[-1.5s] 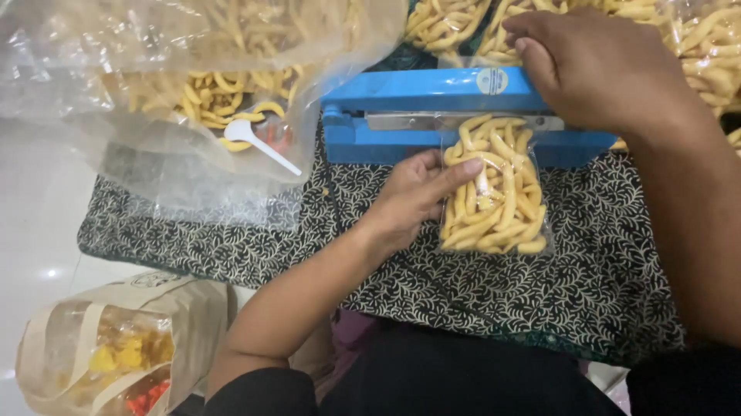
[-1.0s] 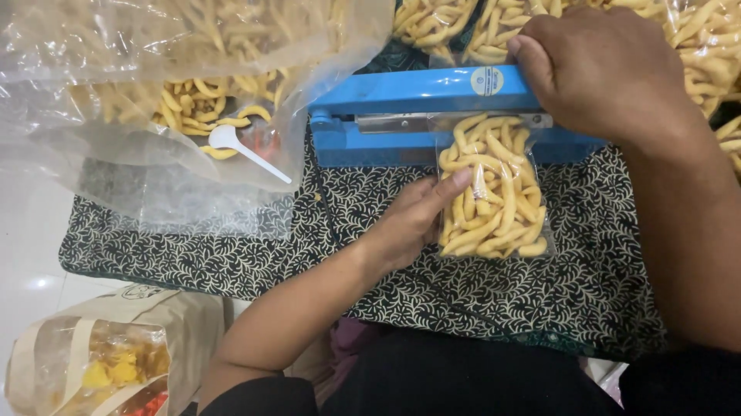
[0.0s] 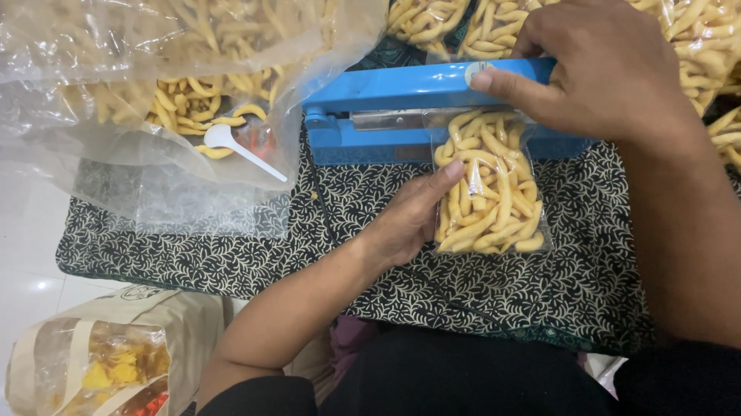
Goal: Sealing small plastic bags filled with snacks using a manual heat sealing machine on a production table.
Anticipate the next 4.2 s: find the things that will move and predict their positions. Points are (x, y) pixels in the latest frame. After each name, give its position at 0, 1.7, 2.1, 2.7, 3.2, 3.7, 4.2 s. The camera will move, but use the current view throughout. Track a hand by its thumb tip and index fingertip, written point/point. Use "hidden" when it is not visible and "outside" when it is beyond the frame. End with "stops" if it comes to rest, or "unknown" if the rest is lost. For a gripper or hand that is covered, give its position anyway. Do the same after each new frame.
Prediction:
small clear bag of yellow snacks: (490, 183) (516, 235) (522, 202) (532, 209) (535, 205) (526, 196) (527, 200)
left hand: (461, 168)/(492, 177) (510, 283)/(505, 233) (518, 263)/(504, 192) (540, 190)/(547, 169) (521, 178)/(523, 175) (492, 161)/(484, 158) (494, 167)/(491, 165)

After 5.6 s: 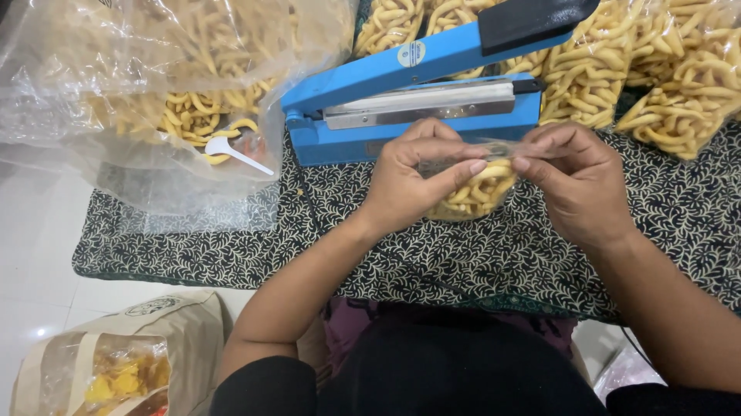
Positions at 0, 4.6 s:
left hand: (477, 169)/(480, 149) (599, 167)/(585, 83)
right hand: (515, 164)/(529, 156) outside/(736, 131)

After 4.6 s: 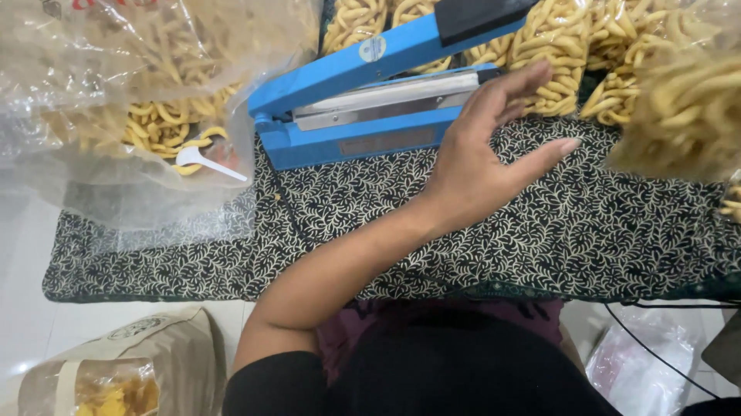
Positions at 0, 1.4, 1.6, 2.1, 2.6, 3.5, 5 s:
small clear bag of yellow snacks: (683, 113) (420, 206) (420, 208) (423, 210) (415, 186) (407, 164) (416, 158)
left hand: (567, 150)/(547, 69) (387, 199)/(373, 174) (385, 204)/(375, 188) (388, 202)/(379, 188) (377, 167)/(373, 152) (370, 127)/(368, 122) (412, 179)/(407, 158)
right hand: (720, 104)/(695, 108) (481, 185)/(488, 165) (482, 190)/(490, 174) (482, 182)/(492, 178) (469, 135)/(474, 138) (453, 94)/(461, 93) (493, 33)/(526, 94)

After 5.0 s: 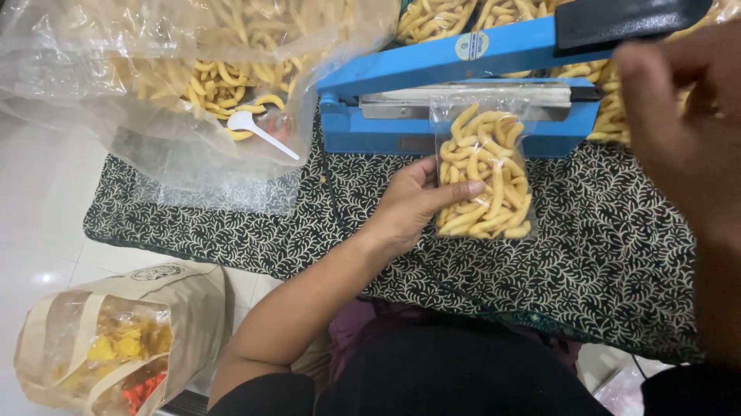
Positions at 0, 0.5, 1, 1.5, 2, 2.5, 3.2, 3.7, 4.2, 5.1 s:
blue heat sealer with hinged lever: (465, 75) (465, 81) (465, 86) (464, 91) (463, 98) (464, 98) (462, 98) (467, 90) (468, 87) (472, 81)
left hand: (478, 194)/(469, 167) (486, 196)/(472, 171) (476, 195)/(469, 170) (475, 194)/(470, 170) (470, 192)/(466, 167) (462, 186)/(461, 163) (462, 187)/(463, 163) (469, 188)/(469, 168) (472, 188)/(470, 172) (445, 154)/(444, 134)

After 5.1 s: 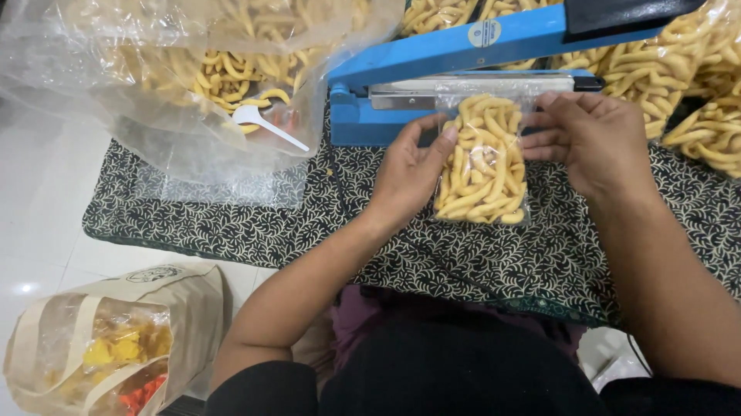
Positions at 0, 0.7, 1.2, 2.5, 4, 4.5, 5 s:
small clear bag of yellow snacks: (483, 157) (489, 147) (490, 182) (488, 213) hidden hidden outside
left hand: (453, 136)/(449, 119) (457, 115)/(465, 108) (457, 186)/(466, 154) (506, 198)/(508, 181) (567, 207)/(571, 174) (560, 203)/(565, 182) (548, 195)/(554, 179)
right hand: (539, 102)/(535, 110) (536, 91)/(535, 101) (552, 152)/(551, 124) (527, 193)/(536, 186) unknown

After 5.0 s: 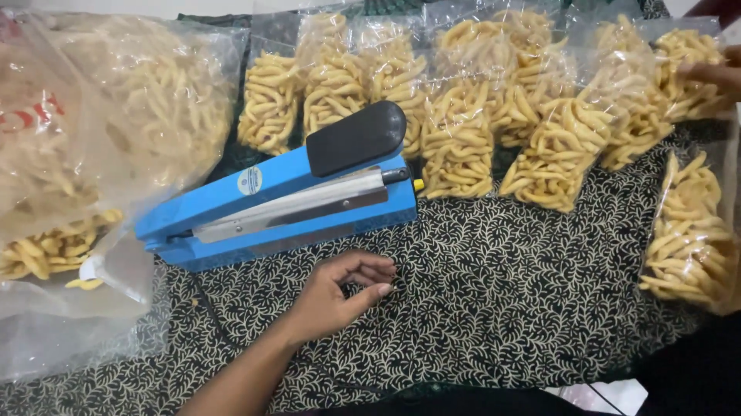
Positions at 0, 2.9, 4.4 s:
small clear bag of yellow snacks: (691, 229) (583, 282) (360, 336)
left hand: (386, 288)/(393, 267) (574, 373)/(516, 222) (382, 375)/(366, 274)
right hand: (699, 102)/(696, 69) (670, 287)/(676, 276) (465, 340)/(449, 333)

